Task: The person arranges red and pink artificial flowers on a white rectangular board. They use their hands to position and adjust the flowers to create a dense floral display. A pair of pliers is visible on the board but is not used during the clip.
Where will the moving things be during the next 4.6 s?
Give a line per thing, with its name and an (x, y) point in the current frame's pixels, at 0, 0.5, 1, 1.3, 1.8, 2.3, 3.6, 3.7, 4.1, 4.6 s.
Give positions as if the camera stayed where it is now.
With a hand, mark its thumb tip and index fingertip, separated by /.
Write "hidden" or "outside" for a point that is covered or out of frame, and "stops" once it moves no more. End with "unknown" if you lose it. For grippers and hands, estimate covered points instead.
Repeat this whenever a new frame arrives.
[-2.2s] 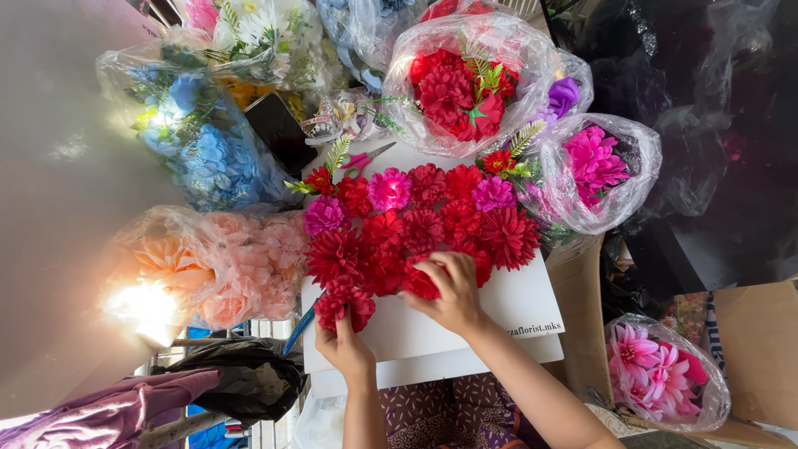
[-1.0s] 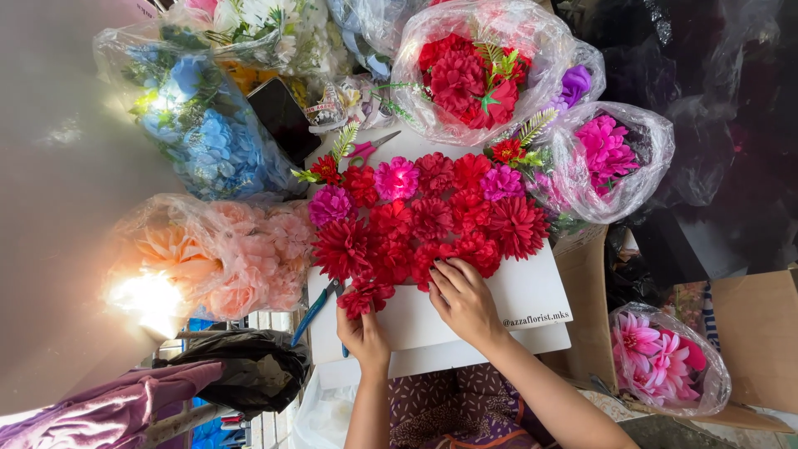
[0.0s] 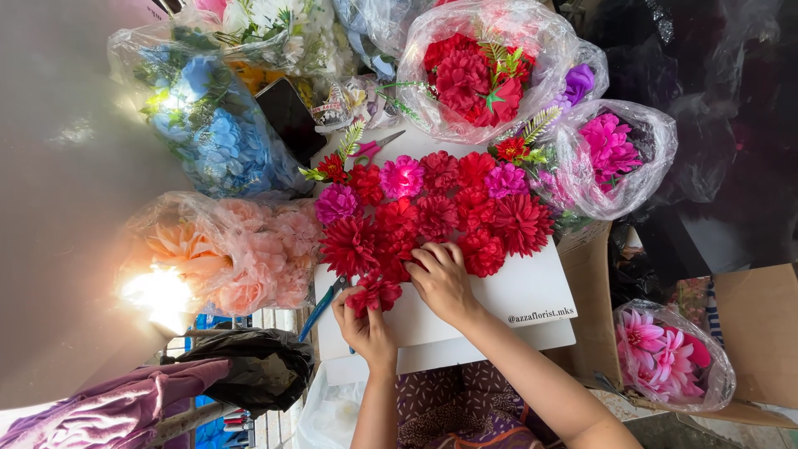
dark red carnation: (374, 293) (384, 295) (386, 299) (382, 299) (379, 297) (382, 296) (372, 194) (374, 189) (369, 187) (367, 182)
bright red peony flower: (430, 259) (435, 265) (443, 270) stops
left hand: (368, 296)/(367, 290) (377, 298)/(375, 286) (384, 304)/(381, 289) (378, 303)/(382, 300) (374, 298)/(376, 291) (378, 300)/(374, 284) (371, 216)/(373, 214) (373, 207)/(374, 205) (361, 199)/(366, 192) (361, 189)/(365, 184)
right hand: (413, 269)/(408, 266) (425, 258)/(421, 249) (433, 196)/(434, 171) (439, 197)/(446, 181) (455, 212)/(447, 194) (436, 294)/(433, 267) (417, 228)/(409, 224) (418, 229)/(409, 224) (416, 230)/(409, 231) (432, 186)/(424, 174)

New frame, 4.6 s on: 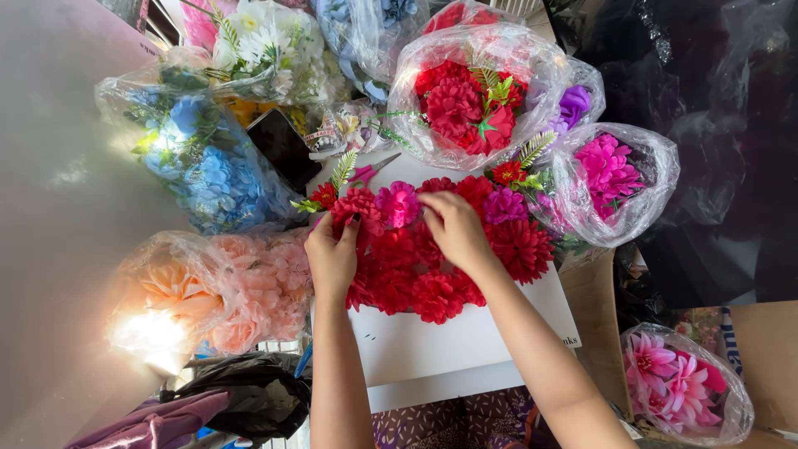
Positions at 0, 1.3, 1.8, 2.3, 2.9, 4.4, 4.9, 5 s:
dark red carnation: (357, 211) hidden (403, 205) (401, 198) stops
magenta carnation: (398, 203) (472, 184) (475, 188) (420, 222) (375, 240) (389, 257) (409, 289) (400, 289)
left hand: (350, 218)/(354, 213) (398, 200)/(398, 196) (391, 200)/(389, 187) (422, 224)/(422, 214) (372, 241)/(372, 230) (379, 260)/(382, 253) (398, 293)/(405, 285) (390, 294)/(394, 292)
right hand: (424, 211)/(415, 199) (484, 183)/(486, 172) (481, 190)/(490, 169) (439, 211)/(435, 190) (438, 247)/(432, 232) (446, 206)/(441, 200) (432, 251)/(423, 228) (431, 248)/(420, 226)

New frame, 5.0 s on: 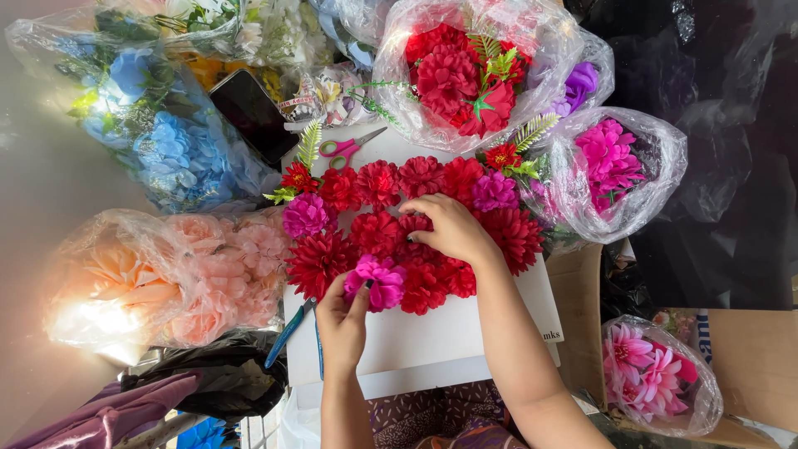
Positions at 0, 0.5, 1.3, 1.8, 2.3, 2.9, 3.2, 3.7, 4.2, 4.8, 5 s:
magenta carnation: (377, 282) (368, 299) (423, 288) (422, 288) (426, 285) (419, 288) stops
bright red peony flower: (421, 288) (419, 291) (424, 194) (412, 216) (411, 211) (421, 197) (412, 190) (362, 192) (372, 210) (424, 237) (426, 237)
dark red carnation: (414, 231) (419, 238) (419, 238) (419, 238) (419, 238) (419, 238) (419, 238) (419, 238) (422, 226) (443, 178) (439, 181)
left hand: (365, 287)/(370, 284) (361, 302)/(365, 299) (410, 291)/(415, 286) (405, 294)/(409, 282) (408, 288)/(416, 278) (410, 285)/(398, 271) (391, 241)/(363, 219) (360, 192)/(359, 184) (367, 214)/(360, 193) (412, 243)/(418, 219) (414, 244)/(415, 217)
right hand: (412, 236)/(401, 212) (415, 293)/(412, 273) (435, 193)/(436, 182) (420, 213)/(418, 180) (422, 214)/(415, 170) (427, 203)/(427, 167) (424, 201)/(433, 160) (425, 199)/(426, 187) (419, 217)/(418, 210) (451, 167)/(454, 174) (445, 171)/(448, 174)

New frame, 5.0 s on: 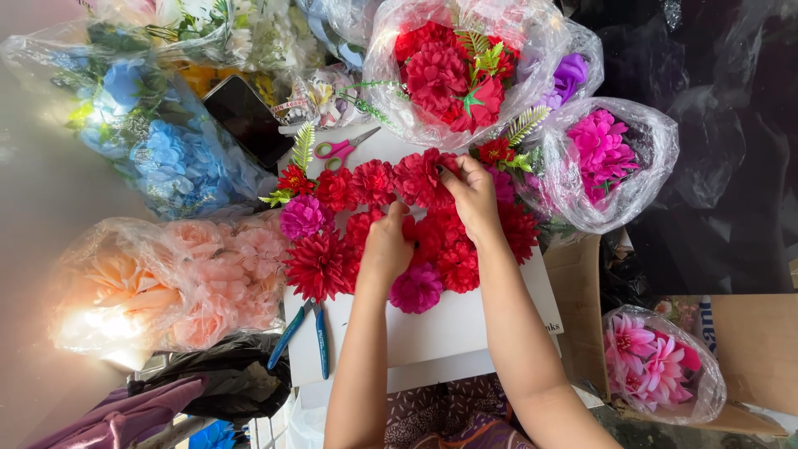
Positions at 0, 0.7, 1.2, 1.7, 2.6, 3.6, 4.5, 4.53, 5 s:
dark red carnation: (428, 178) (407, 198) (406, 195) (396, 200) stops
left hand: (408, 242)/(408, 215) (388, 211)/(393, 201) (380, 192)/(370, 181) (344, 198)/(347, 183) (323, 304)/(333, 299) (356, 298)/(347, 276) (354, 286)/(318, 270) stops
right hand: (435, 168)/(439, 171) (441, 173)/(434, 167) (450, 173)/(441, 164) (423, 195)/(402, 181) (458, 183)/(434, 166) (468, 258)/(479, 234) (487, 272)/(481, 255) stops

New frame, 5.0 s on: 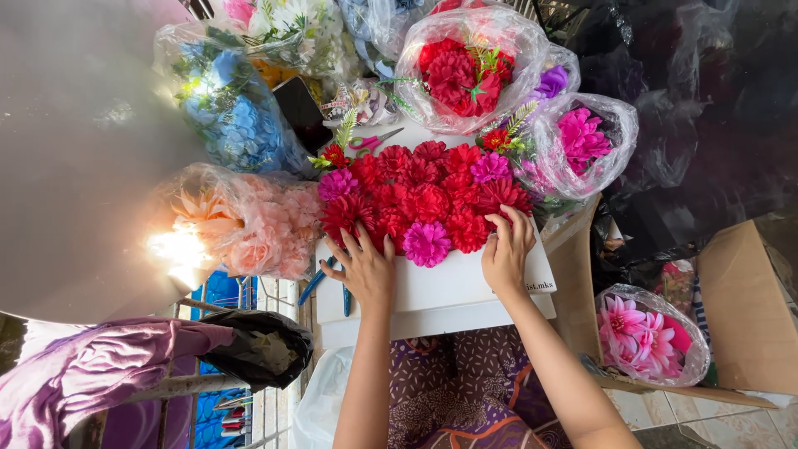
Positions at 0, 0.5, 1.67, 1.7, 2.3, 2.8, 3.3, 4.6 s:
spiky red dahlia: (348, 217) (346, 205) (343, 209) (341, 207) (335, 210) (325, 215) (322, 213) (363, 177)
magenta carnation: (338, 185) (338, 185) (338, 185) (338, 185) (338, 185) (342, 184) (348, 178) (417, 224)
left hand: (384, 238)/(359, 228) (366, 227)/(355, 208) (345, 237)/(336, 212) (344, 238)/(335, 212) (347, 238)/(328, 214) (337, 237)/(317, 220) (334, 240)/(314, 219) (358, 199)/(359, 197)
right hand: (498, 236)/(486, 220) (489, 240)/(472, 230) (484, 240)/(470, 233) (484, 241)/(470, 233) (462, 231)/(455, 222) (367, 203)/(356, 181) (367, 183)/(363, 184) (435, 235)/(433, 235)

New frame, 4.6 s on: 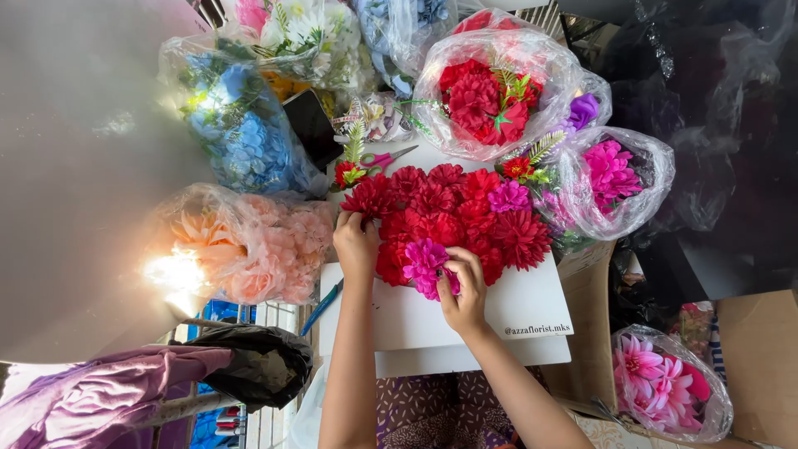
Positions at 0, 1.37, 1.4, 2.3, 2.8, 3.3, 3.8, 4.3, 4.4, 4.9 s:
magenta carnation: (425, 259) (422, 260) (422, 260) (419, 267) (354, 253) (366, 256) (360, 259) stops
left hand: (363, 223)/(364, 220) (360, 227)/(356, 225) (361, 227)/(358, 225) (414, 270)/(406, 259) (349, 254)/(344, 250) (358, 257)/(351, 245) (365, 313)/(354, 291) (358, 328)/(358, 302) (361, 320)/(359, 304) (402, 294)/(392, 287)
right hand: (443, 271)/(442, 271) (442, 271)/(439, 270) (442, 271)/(439, 270) (436, 277)/(434, 276) (428, 286)/(424, 284) (430, 281)/(425, 280) (446, 275)/(438, 272) (511, 265)/(534, 242) (513, 261)/(533, 244) (533, 254)/(528, 249)

